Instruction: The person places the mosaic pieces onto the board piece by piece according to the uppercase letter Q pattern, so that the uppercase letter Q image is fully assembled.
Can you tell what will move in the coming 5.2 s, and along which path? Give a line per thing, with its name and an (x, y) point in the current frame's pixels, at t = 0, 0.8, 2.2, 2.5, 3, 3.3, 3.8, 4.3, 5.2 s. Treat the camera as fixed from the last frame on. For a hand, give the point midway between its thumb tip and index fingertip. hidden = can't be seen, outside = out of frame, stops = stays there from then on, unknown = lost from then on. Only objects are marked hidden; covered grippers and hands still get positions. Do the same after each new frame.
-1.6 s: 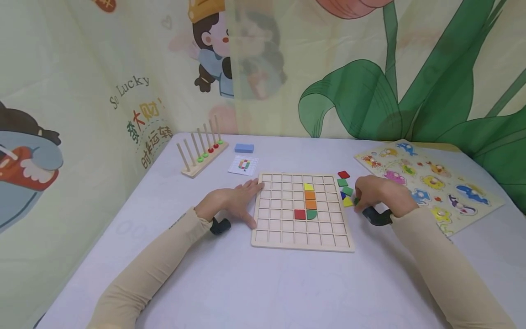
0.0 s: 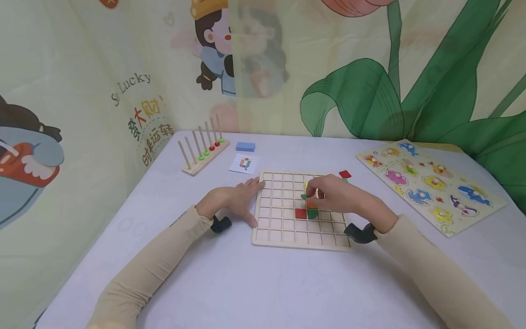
green quarter-circle mosaic piece: (304, 196) (288, 211) stops
right hand: (306, 203) (288, 218) (287, 218) (288, 216) (294, 211) (290, 217) (292, 216) (306, 203) (349, 192)

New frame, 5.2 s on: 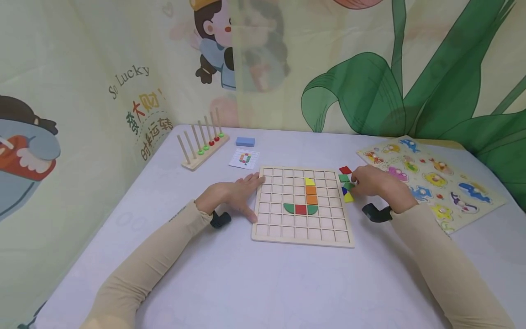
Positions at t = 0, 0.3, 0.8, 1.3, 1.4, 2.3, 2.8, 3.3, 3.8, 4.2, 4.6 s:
green square mosaic piece: (349, 186) (347, 185) (351, 177) (327, 172) (320, 173) (288, 193) (288, 196) stops
right hand: (350, 189) (348, 190) (348, 181) (323, 176) (317, 178) (286, 196) (285, 196) (288, 199) (295, 198) (311, 182) (337, 174)

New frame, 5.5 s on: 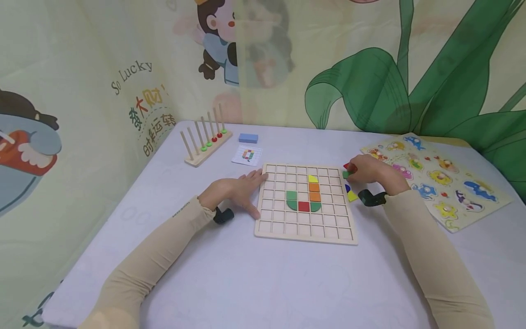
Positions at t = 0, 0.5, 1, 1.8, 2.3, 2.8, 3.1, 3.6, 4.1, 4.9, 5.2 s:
green square mosaic piece: (346, 174) (347, 172) (321, 173) (301, 185) (290, 186) stops
yellow quarter-circle mosaic piece: (352, 196) (352, 196) (352, 196) (352, 196) (352, 196) (352, 196) (352, 196) (352, 196) (352, 196) (350, 192) (348, 181)
dark blue mosaic piece: (348, 188) (348, 188) (348, 188) (348, 188) (348, 188) (348, 188) (348, 188) (348, 188) (348, 188) (346, 183) (344, 176)
right hand: (347, 177) (348, 175) (319, 174) (299, 185) (291, 191) (290, 187) (291, 188) (292, 187) (315, 172) (348, 188) (348, 182)

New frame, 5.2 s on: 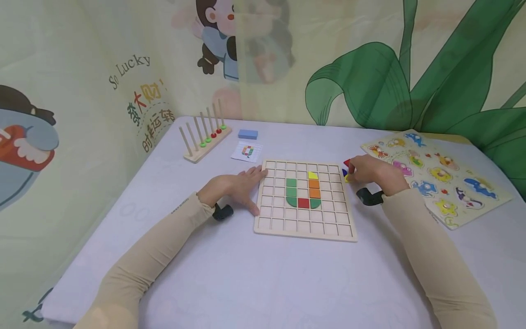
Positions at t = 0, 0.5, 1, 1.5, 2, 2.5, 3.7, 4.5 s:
yellow quarter-circle mosaic piece: (348, 178) (348, 178) (352, 181) (352, 179) (318, 166) (290, 171) (290, 175) (291, 175)
right hand: (348, 179) (350, 181) (352, 185) (352, 182) (316, 171) (288, 174) (293, 175) (293, 174)

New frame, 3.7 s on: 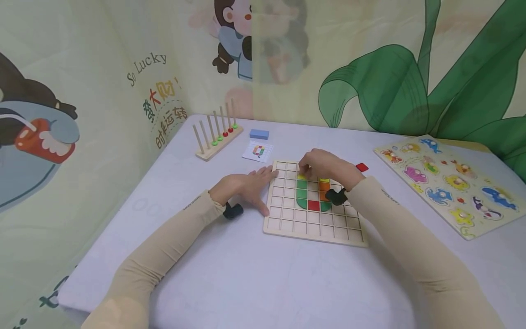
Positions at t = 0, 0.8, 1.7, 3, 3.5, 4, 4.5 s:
red square mosaic piece: (362, 167) (362, 167) (361, 166) (319, 171) (315, 174) stops
right hand: (304, 177) (304, 175) (363, 170) (315, 175) (311, 178) (312, 179) (315, 176)

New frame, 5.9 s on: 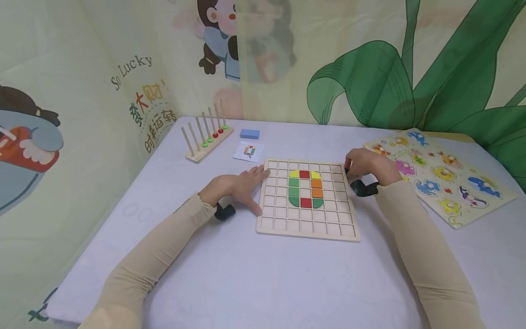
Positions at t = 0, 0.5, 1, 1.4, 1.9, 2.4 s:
dark blue mosaic piece: (347, 171) (351, 176) (336, 197) (322, 217) stops
right hand: (348, 175) (352, 180) (347, 179) (320, 216) stops

